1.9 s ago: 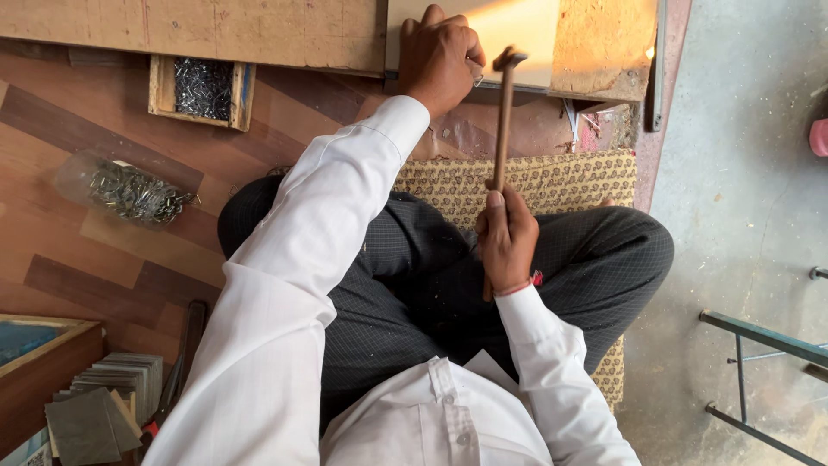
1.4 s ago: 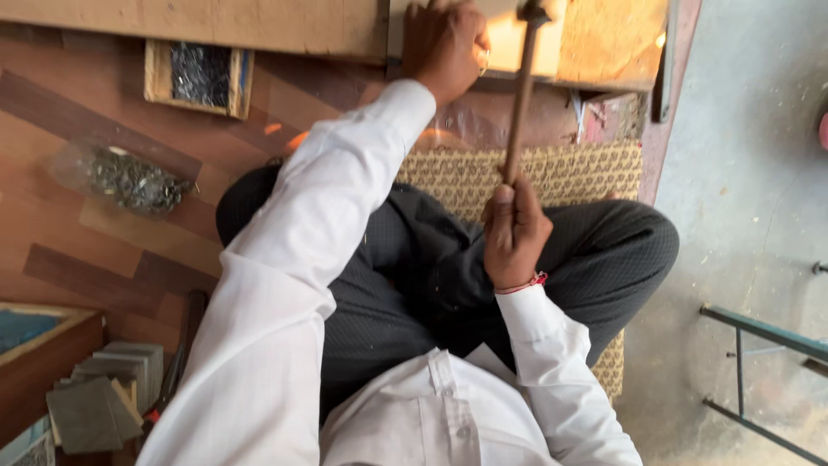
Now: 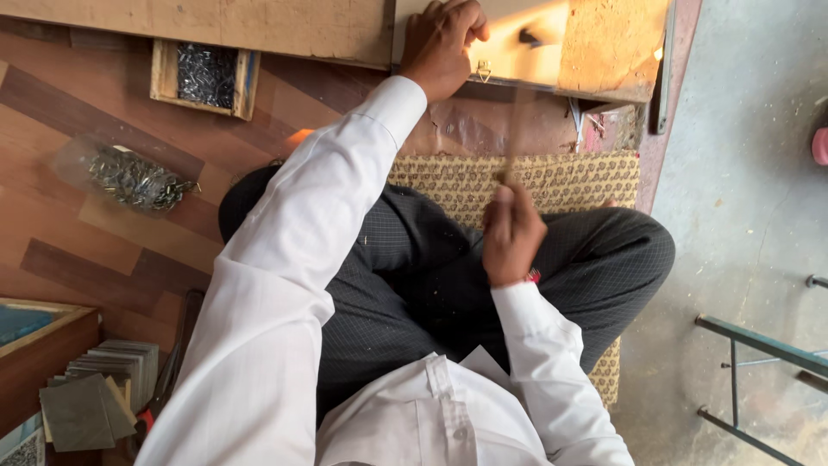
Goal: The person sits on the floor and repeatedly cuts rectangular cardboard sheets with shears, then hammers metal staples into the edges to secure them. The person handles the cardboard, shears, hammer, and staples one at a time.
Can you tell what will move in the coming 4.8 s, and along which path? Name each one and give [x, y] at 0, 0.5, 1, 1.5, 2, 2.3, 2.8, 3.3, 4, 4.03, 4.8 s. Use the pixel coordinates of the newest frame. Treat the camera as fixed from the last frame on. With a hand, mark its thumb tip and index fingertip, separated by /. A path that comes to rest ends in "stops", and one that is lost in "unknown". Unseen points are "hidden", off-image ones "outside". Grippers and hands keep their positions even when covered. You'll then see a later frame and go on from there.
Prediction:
small hammer with wooden handle: [514, 145] [524, 150] [500, 167] [497, 165] [494, 164] [495, 163] [492, 163] [493, 164] [503, 151] [508, 147] [518, 144]
left hand: [455, 44]/[474, 36] [456, 48]/[474, 37] [210, 79]/[210, 69] [212, 74]/[212, 74] [255, 47]/[257, 29] [448, 39]/[458, 35] [468, 50]/[463, 55] [465, 57]/[467, 57] [474, 59]/[472, 60] [476, 59]/[473, 61] [448, 46]/[467, 36]
right hand: [506, 188]/[494, 178] [505, 189]/[495, 173] [505, 180]/[474, 179] [498, 179]/[470, 180] [498, 178]/[467, 178] [497, 177]/[468, 178] [493, 180]/[463, 182] [491, 181]/[466, 181] [492, 192]/[503, 172] stops

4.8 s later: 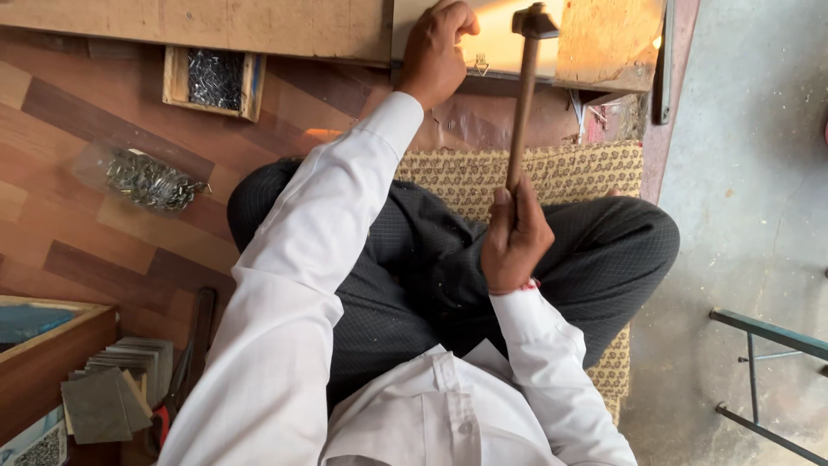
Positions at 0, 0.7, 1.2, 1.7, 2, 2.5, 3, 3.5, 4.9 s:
small hammer with wooden handle: [519, 136] [530, 159] [499, 161] [526, 142] [521, 141] [506, 156] [544, 164] [544, 161] [511, 141]
cardboard sheet with metal hanger: [486, 16] [476, 1] [467, 14] [466, 19] [466, 17] [466, 3] outside outside [494, 5]
left hand: [448, 44]/[466, 33] [460, 57]/[477, 62] [457, 56]/[456, 78] [458, 61]/[452, 85] [458, 63]/[453, 81] [457, 62]/[453, 79] [450, 49]/[444, 59] [449, 13]/outside [406, 12]/[398, 17]
right hand: [499, 184]/[506, 168] [518, 179]/[511, 166] [493, 201]/[511, 163] [508, 200]/[521, 165] [502, 196]/[515, 163] [503, 192]/[516, 153] [529, 183]/[558, 152] [524, 185]/[555, 155] [526, 178]/[528, 137]

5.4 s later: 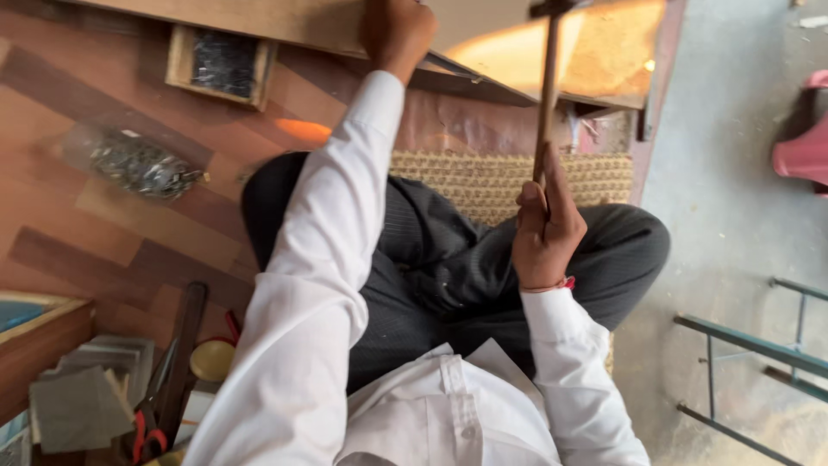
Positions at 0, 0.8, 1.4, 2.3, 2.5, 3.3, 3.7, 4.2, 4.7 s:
small hammer with wooden handle: [543, 129] [502, 144] [458, 260] [453, 238] stops
cardboard sheet with metal hanger: [498, 26] [502, 2] outside outside outside outside outside hidden hidden
left hand: [417, 10]/[413, 13] [422, 21]/outside [450, 10]/[439, 16] [483, 77]/[493, 49] [489, 80]/[499, 53] [482, 58]/[487, 64] [475, 58]/[478, 58] outside outside
right hand: [529, 190]/[545, 153] [515, 181]/[529, 144] [462, 271]/[470, 243] [573, 138]/[569, 122] [612, 141]/[604, 116] outside outside [499, 82]/[507, 57] [493, 77]/[502, 51]

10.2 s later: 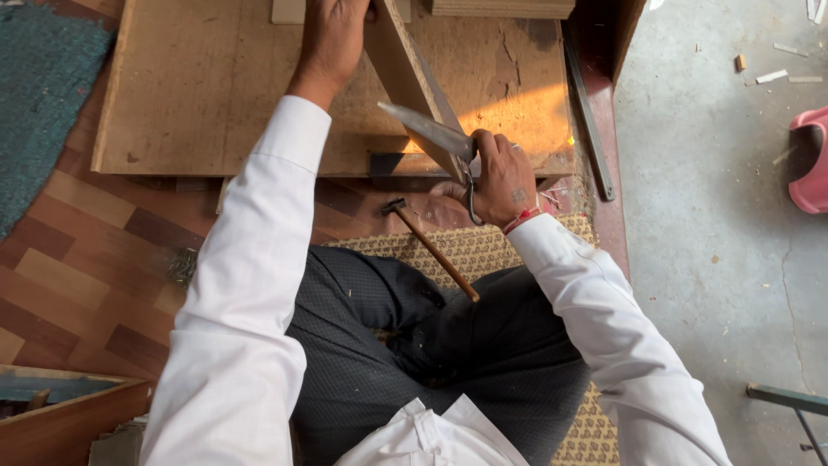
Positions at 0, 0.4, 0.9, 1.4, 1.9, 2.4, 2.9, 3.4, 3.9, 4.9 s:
plain cardboard sheet: [411, 75] [409, 75] [418, 82] [420, 84] [424, 88] [446, 108] [411, 73] [411, 91] [414, 93] [412, 99]
large metal shears: [463, 148] [466, 145] [469, 132] [474, 113] [496, 111] [582, 91] [518, 114] [506, 174] [504, 179] [497, 144]
left hand: outside/[370, 5] outside outside [411, 17]/outside [432, 28]/outside [430, 59]/outside [412, 48]/outside [404, 59]/[394, 32] [408, 68]/[384, 11] [416, 93]/outside
right hand: [436, 193]/[478, 150] [439, 197]/[481, 142] [430, 169]/[479, 143] [431, 144]/[483, 128] [447, 131]/[496, 114] [492, 140]/[513, 107] [452, 162]/[477, 133] [478, 222]/[520, 183] [482, 207]/[518, 194] [455, 203]/[505, 160]

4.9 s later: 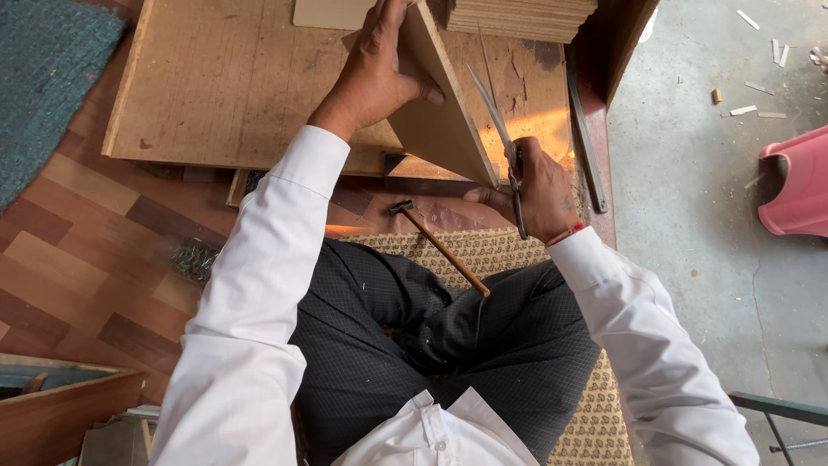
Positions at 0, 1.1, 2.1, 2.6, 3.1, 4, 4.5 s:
plain cardboard sheet: [433, 104] [440, 105] [428, 105] [410, 115] [433, 110] [431, 125] [451, 109]
large metal shears: [510, 150] [499, 138] [604, 141] [668, 206] [615, 322] [609, 278] [609, 278]
left hand: [436, 99]/outside [463, 126]/[455, 40] [396, 19]/[390, 8] [306, 10]/[295, 37] [315, 40]/[308, 59] [399, 33]/outside [414, 188]/[391, 145]
right hand: [468, 204]/[516, 166] [459, 182]/[505, 155] [519, 173]/[545, 148] [624, 224]/[653, 224] [608, 326]/[622, 312] [520, 158]/[518, 151] [513, 130]/[505, 128]

